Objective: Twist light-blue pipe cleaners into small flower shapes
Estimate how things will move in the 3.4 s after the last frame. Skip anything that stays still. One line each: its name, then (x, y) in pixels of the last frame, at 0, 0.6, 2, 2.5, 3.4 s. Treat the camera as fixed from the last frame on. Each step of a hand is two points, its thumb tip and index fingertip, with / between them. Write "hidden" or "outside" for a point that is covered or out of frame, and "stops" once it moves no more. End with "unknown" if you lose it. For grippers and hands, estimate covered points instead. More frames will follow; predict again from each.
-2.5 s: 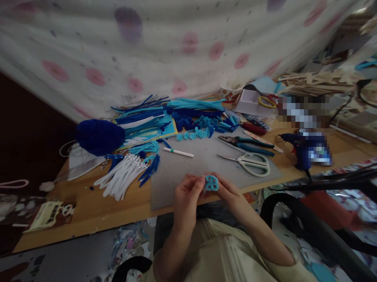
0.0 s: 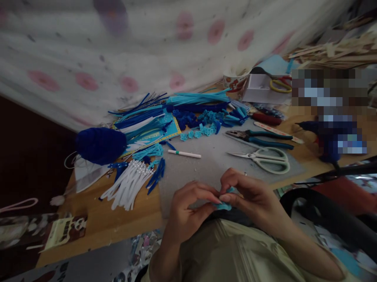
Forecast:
light-blue pipe cleaner flower: (226, 202) (228, 207) (233, 205) (246, 192) (225, 185)
left hand: (221, 204)/(224, 203) (222, 207)/(225, 210) (238, 207)/(236, 209) (251, 193)/(238, 184) (223, 176)/(219, 178)
right hand: (220, 195)/(224, 198) (224, 197)/(228, 203) (246, 213)/(237, 213) (244, 184)/(246, 197) (235, 176)/(234, 180)

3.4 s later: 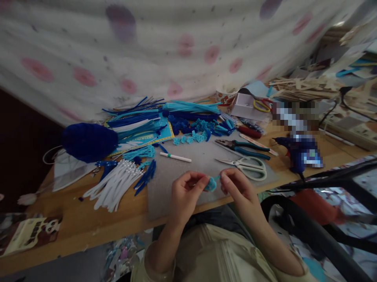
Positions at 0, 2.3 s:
right hand: (220, 177)/(219, 181) (335, 152)/(313, 150)

